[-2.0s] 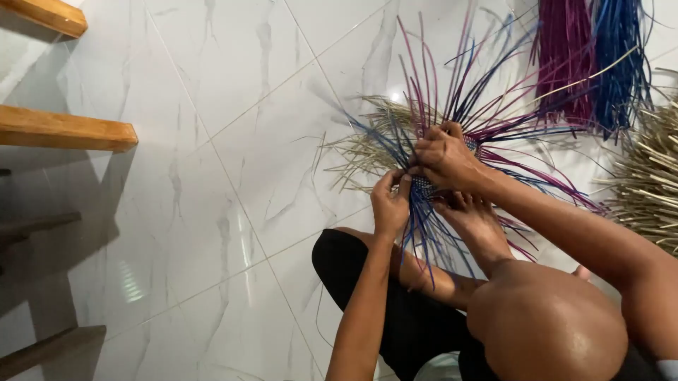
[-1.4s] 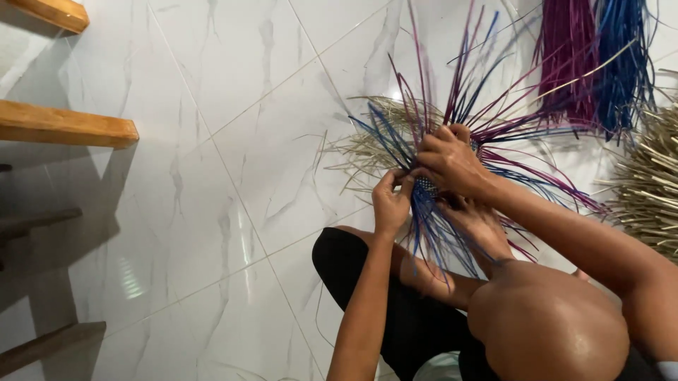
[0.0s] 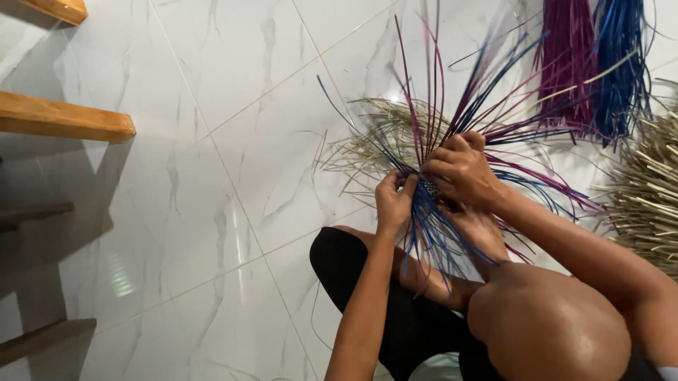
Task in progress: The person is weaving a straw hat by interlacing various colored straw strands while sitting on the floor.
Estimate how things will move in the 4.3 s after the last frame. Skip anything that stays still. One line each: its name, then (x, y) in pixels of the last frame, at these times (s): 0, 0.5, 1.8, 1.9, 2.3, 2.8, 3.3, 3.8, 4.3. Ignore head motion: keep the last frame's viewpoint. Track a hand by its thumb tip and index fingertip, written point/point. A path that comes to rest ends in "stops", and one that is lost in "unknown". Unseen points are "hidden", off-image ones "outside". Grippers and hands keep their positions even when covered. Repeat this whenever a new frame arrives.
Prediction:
left hand: (415, 178)/(414, 179) (420, 175)/(416, 181) (425, 178)/(419, 178) (428, 177)/(419, 179) (416, 178)/(417, 185) (430, 195)/(427, 197) (424, 186)/(422, 200) (426, 171)/(420, 194) (412, 194)/(399, 192)
right hand: (421, 177)/(427, 173) (430, 183)/(430, 181) (435, 193)/(440, 195) (435, 193)/(438, 195) (438, 199)/(441, 192) (423, 193)/(427, 188) (394, 236)/(401, 233) (437, 191)/(441, 194) (442, 188)/(442, 186)

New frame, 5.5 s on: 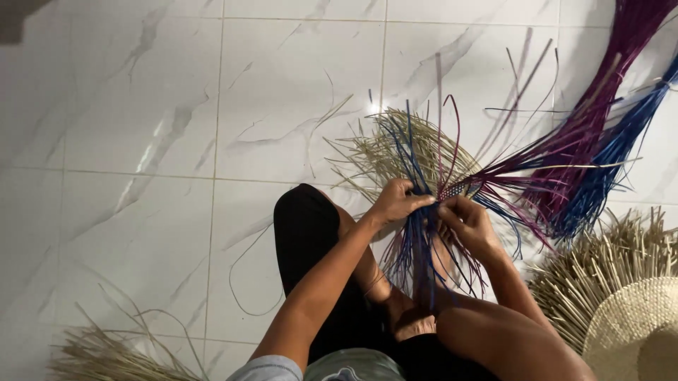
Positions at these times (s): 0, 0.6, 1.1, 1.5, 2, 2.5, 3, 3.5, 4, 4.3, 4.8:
partly woven multicolored straw hat: (445, 197) (440, 197) (432, 193) (428, 190) (427, 192) (428, 186) (433, 186) stops
left hand: (431, 196)/(416, 205) (416, 205)/(413, 201) (412, 192)/(411, 187) (410, 192)/(411, 189) (410, 195)/(410, 192) (418, 191)/(415, 190) (423, 186)/(422, 182) (424, 193)/(426, 191) (425, 188)/(424, 185) stops
right hand: (439, 215)/(439, 212) (440, 207)/(439, 208) (431, 202)/(430, 188) (412, 192)/(425, 188) (413, 205)/(420, 200) (414, 187)/(430, 186) (425, 184)/(432, 182) (428, 190)/(430, 185) (428, 188)/(435, 191) (426, 204)/(426, 192) (433, 188)/(436, 190)

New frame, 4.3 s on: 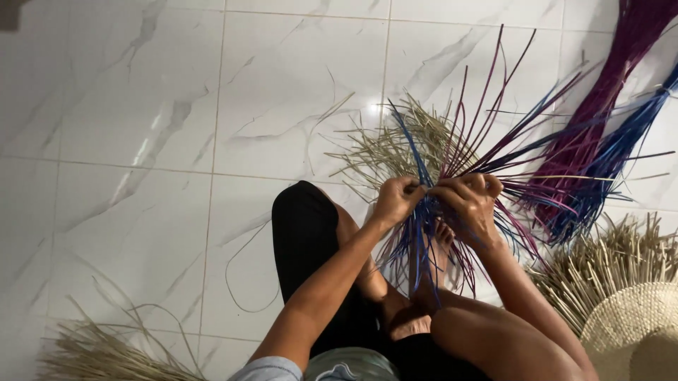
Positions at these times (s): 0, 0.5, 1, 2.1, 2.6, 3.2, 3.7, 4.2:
partly woven multicolored straw hat: (439, 189) (439, 189) (444, 188) (444, 191) (446, 191) (448, 195) stops
left hand: (427, 189)/(424, 188) (427, 187)/(425, 188) (430, 189)/(423, 196) (432, 184)/(419, 199) (433, 190)/(421, 195) (441, 197)/(431, 204) (444, 196)/(428, 204) (446, 198)/(435, 202)
right hand: (429, 203)/(429, 192) (436, 188)/(438, 190) (441, 196)/(438, 197) (437, 216)/(432, 206) (441, 198)/(441, 195) (445, 184)/(454, 190) (444, 221)/(441, 215) (448, 201)/(440, 192)

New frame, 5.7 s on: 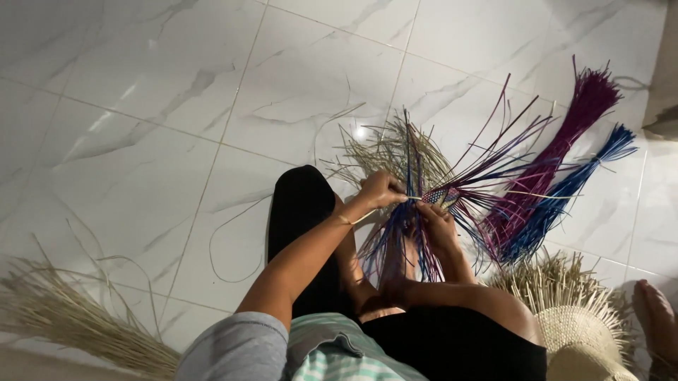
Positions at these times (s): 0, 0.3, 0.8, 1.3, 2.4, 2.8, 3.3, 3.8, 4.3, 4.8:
left hand: (408, 199)/(403, 195) (403, 198)/(403, 194) (402, 195)/(403, 192) (406, 197)/(408, 191) (413, 193)/(415, 191) (417, 198)/(417, 194) (417, 196)/(413, 195) (420, 197)/(414, 197) (425, 195)/(417, 202) (430, 199)/(417, 206)
right hand: (419, 206)/(419, 210) (419, 207)/(418, 210) (415, 200)/(411, 192) (413, 207)/(415, 203) (418, 197)/(420, 196) (427, 192)/(431, 187) (424, 198)/(426, 196) (426, 200)/(432, 199) (433, 203)/(438, 200) (436, 198)/(438, 194)

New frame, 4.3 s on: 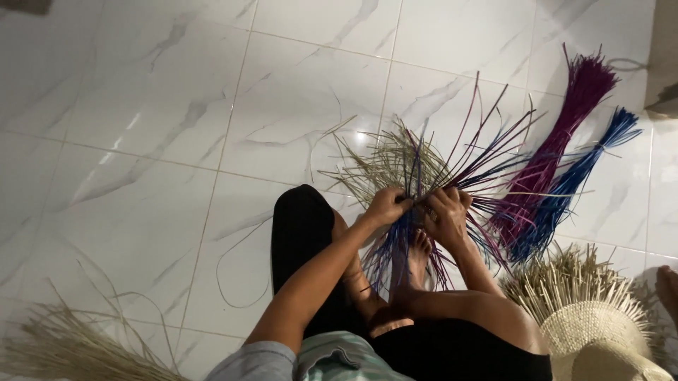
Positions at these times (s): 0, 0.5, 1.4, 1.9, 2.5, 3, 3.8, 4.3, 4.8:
right hand: (420, 208)/(425, 205) (423, 203)/(423, 199) (421, 205)/(421, 201) (419, 199)/(422, 197) (424, 210)/(422, 206) (413, 211)/(415, 205) (422, 216)/(419, 221) stops

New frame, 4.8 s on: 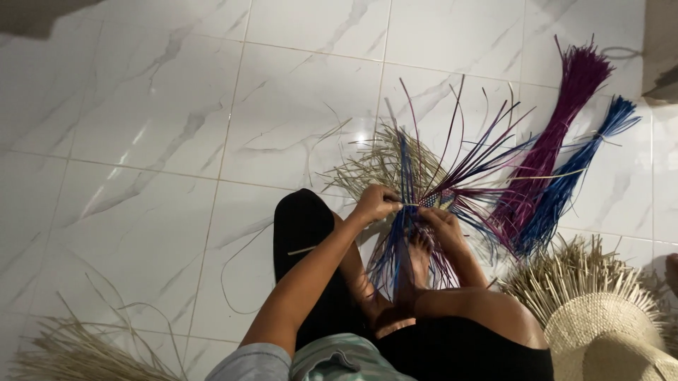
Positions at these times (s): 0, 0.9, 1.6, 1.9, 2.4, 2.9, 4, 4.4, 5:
left hand: (399, 204)/(399, 199) (403, 203)/(403, 201) (406, 199)/(407, 199) (408, 200)/(408, 197) (409, 202)/(409, 198) (410, 202)/(407, 200) (404, 200)/(391, 208) (406, 202)/(392, 206) (413, 198)/(393, 208)
right hand: (419, 210)/(416, 215) (410, 206)/(412, 205) (408, 196)/(420, 194) (412, 209)/(417, 203) (414, 202)/(419, 201) (419, 198)/(424, 196) (407, 213)/(406, 210) (410, 196)/(415, 192) (412, 206)/(411, 200)

